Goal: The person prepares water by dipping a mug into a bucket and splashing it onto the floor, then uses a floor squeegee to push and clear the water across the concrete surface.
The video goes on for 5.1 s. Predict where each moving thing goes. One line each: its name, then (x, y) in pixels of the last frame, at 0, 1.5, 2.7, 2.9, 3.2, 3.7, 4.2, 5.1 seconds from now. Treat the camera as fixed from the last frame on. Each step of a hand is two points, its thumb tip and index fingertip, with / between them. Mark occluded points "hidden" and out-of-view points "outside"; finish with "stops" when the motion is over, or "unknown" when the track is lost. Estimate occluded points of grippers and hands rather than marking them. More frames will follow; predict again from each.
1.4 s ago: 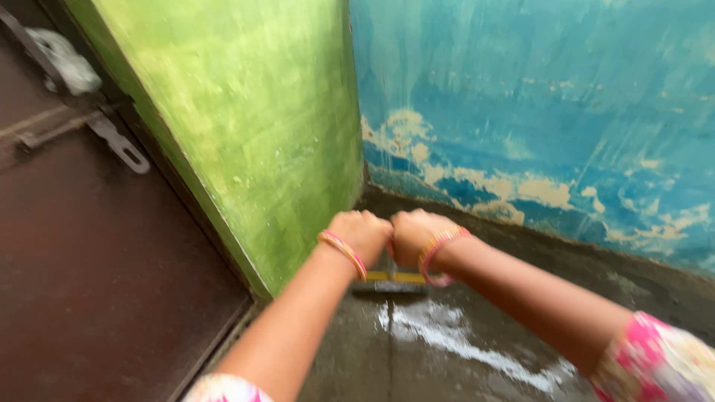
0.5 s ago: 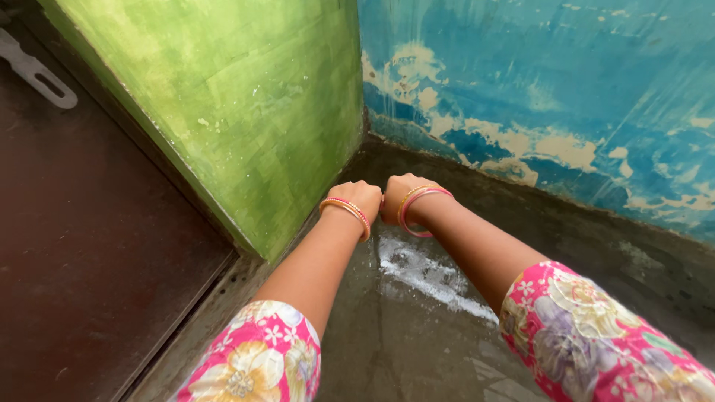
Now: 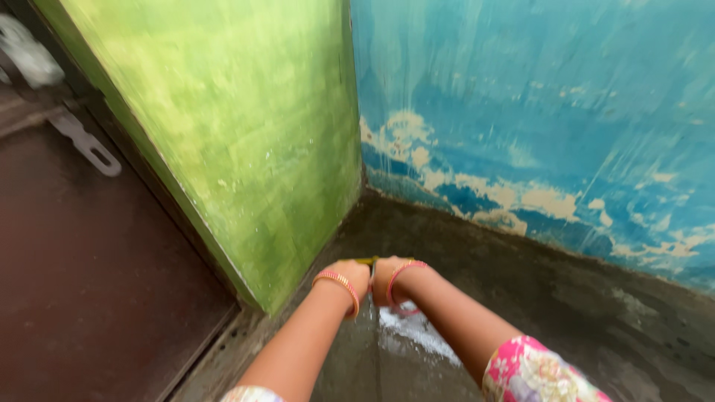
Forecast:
floor squeegee with yellow head and orange handle: (372, 266) outside (372, 345) (373, 344) (383, 344) (390, 344) (381, 221) (404, 204)
left hand: (368, 283)/(361, 282) outside (368, 321)/(353, 292) (366, 318)/(348, 290) (374, 318)/(363, 291) (388, 303)/(380, 279) (376, 199)/(376, 195) (399, 219)/(396, 223)
right hand: (383, 300)/(379, 296) outside (383, 310)/(391, 307) (381, 308)/(389, 303) (385, 319)/(393, 313) (400, 308)/(401, 301) (388, 199)/(396, 200) (435, 238)/(426, 229)

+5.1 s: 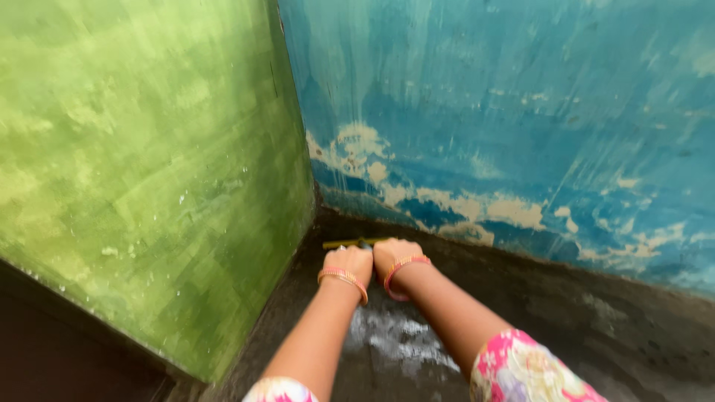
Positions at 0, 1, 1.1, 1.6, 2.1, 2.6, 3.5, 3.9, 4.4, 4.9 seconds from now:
floor squeegee with yellow head and orange handle: (364, 243) (379, 336) (374, 340) (396, 349) (391, 355) (384, 388) (391, 401) outside outside outside
left hand: (359, 260)/(357, 263) (356, 289)/(346, 285) (348, 290)/(342, 278) (407, 326)/(384, 300) (400, 336)/(379, 302) (398, 377)/(387, 343) (417, 386)/(402, 351) outside/(388, 365) (376, 401)/(370, 371) outside/(398, 396)
right hand: (402, 285)/(391, 273) (379, 319)/(382, 307) (373, 325)/(375, 311) (413, 322)/(415, 301) (406, 328)/(413, 306) (407, 381)/(413, 362) (442, 371)/(449, 360) outside outside/(407, 400) outside

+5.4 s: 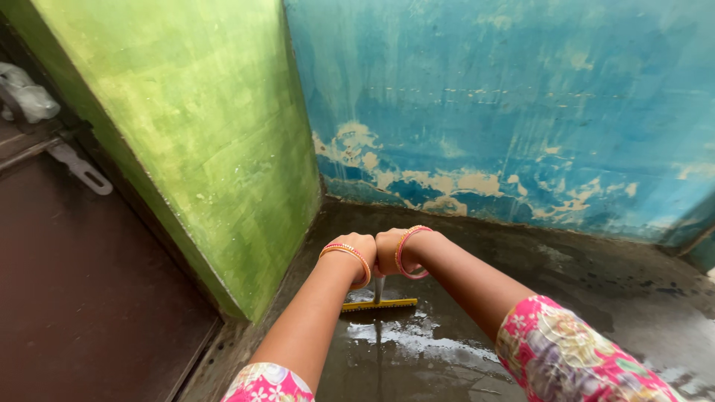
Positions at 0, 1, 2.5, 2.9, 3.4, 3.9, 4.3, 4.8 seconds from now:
floor squeegee with yellow head and orange handle: (379, 287) (400, 307) (404, 367) (418, 400) outside outside outside outside
left hand: (367, 280)/(369, 270) (398, 292)/(398, 282) (385, 365)/(386, 354) outside/(395, 391) outside/(407, 392) outside/(396, 379) outside/(394, 378) outside/(392, 372)
right hand: (381, 279)/(388, 272) (411, 287)/(416, 283) (406, 369)/(419, 360) (418, 398)/(429, 390) outside outside (421, 397)/(418, 397) (426, 397)/(421, 401)

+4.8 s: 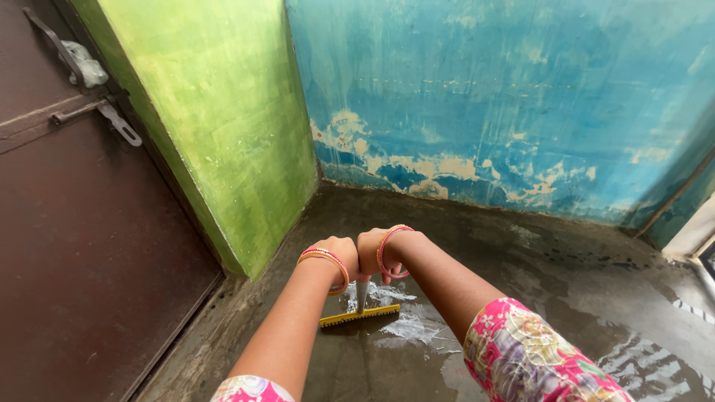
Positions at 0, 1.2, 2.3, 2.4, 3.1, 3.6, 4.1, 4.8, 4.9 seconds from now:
floor squeegee with yellow head and orange handle: (362, 293) (366, 300) (376, 340) (376, 338) (377, 332) (380, 358) outside outside outside
left hand: (363, 283)/(350, 266) (374, 291)/(367, 281) (383, 323)/(382, 319) (386, 321)/(386, 317) (380, 315)/(377, 302) (373, 356)/(369, 341) (385, 400)/(383, 382) outside/(407, 395) outside
right hand: (370, 271)/(368, 280) (370, 292)/(382, 285) (389, 325)/(401, 325) (389, 323)/(399, 322) (384, 316)/(391, 307) (386, 355)/(403, 345) (402, 392)/(409, 392) (420, 395)/(410, 396) outside

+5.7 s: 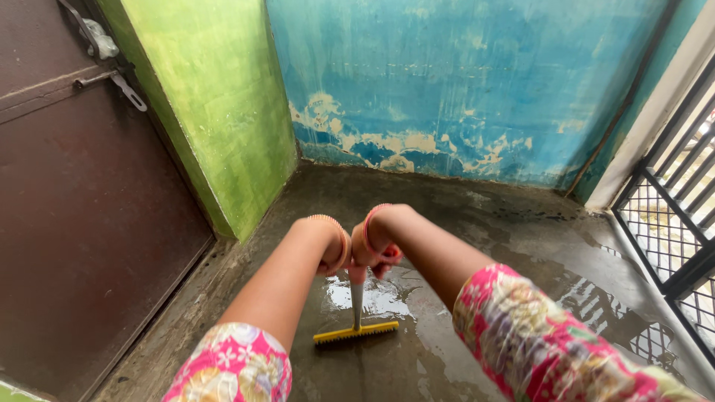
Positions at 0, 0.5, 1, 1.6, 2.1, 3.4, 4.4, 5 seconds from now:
floor squeegee with yellow head and orange handle: (356, 296) (354, 285) (361, 272) (364, 262) (353, 207) (365, 204) (364, 216) (367, 227)
left hand: (351, 276)/(347, 273) (353, 261)/(348, 251) (354, 235)/(364, 237) (359, 232)/(360, 220) (338, 170)/(347, 172) (358, 195)/(360, 193) (354, 212)/(355, 209) (349, 218)/(362, 221)
right hand: (361, 277)/(365, 278) (360, 258)/(368, 248) (367, 240)/(375, 228) (366, 225)/(375, 213) (354, 172)/(355, 173) (381, 195)/(380, 193) (381, 209)/(377, 211) (375, 215)/(377, 220)

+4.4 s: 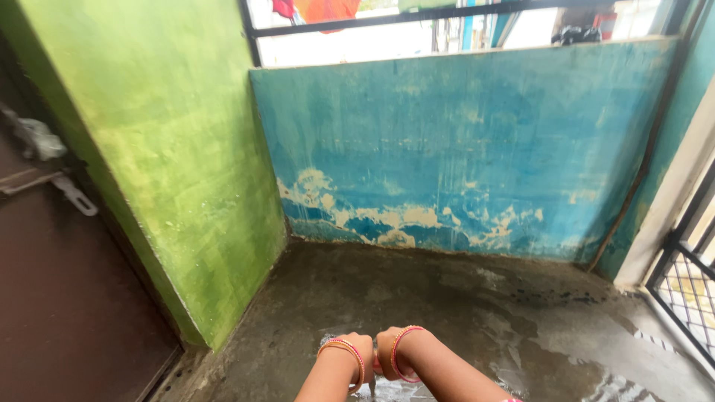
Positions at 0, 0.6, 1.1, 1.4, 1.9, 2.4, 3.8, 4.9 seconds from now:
floor squeegee with yellow head and orange handle: (372, 380) outside outside (359, 397) (347, 400) outside outside outside
left hand: (358, 376)/(360, 365) outside (367, 366)/(360, 356) (339, 339)/(350, 337) (326, 365)/(335, 363) outside (321, 373)/(321, 373) outside/(286, 401)
right hand: (395, 371)/(390, 370) outside (374, 393)/(377, 383) (354, 390)/(356, 371) (338, 383)/(335, 362) outside outside outside

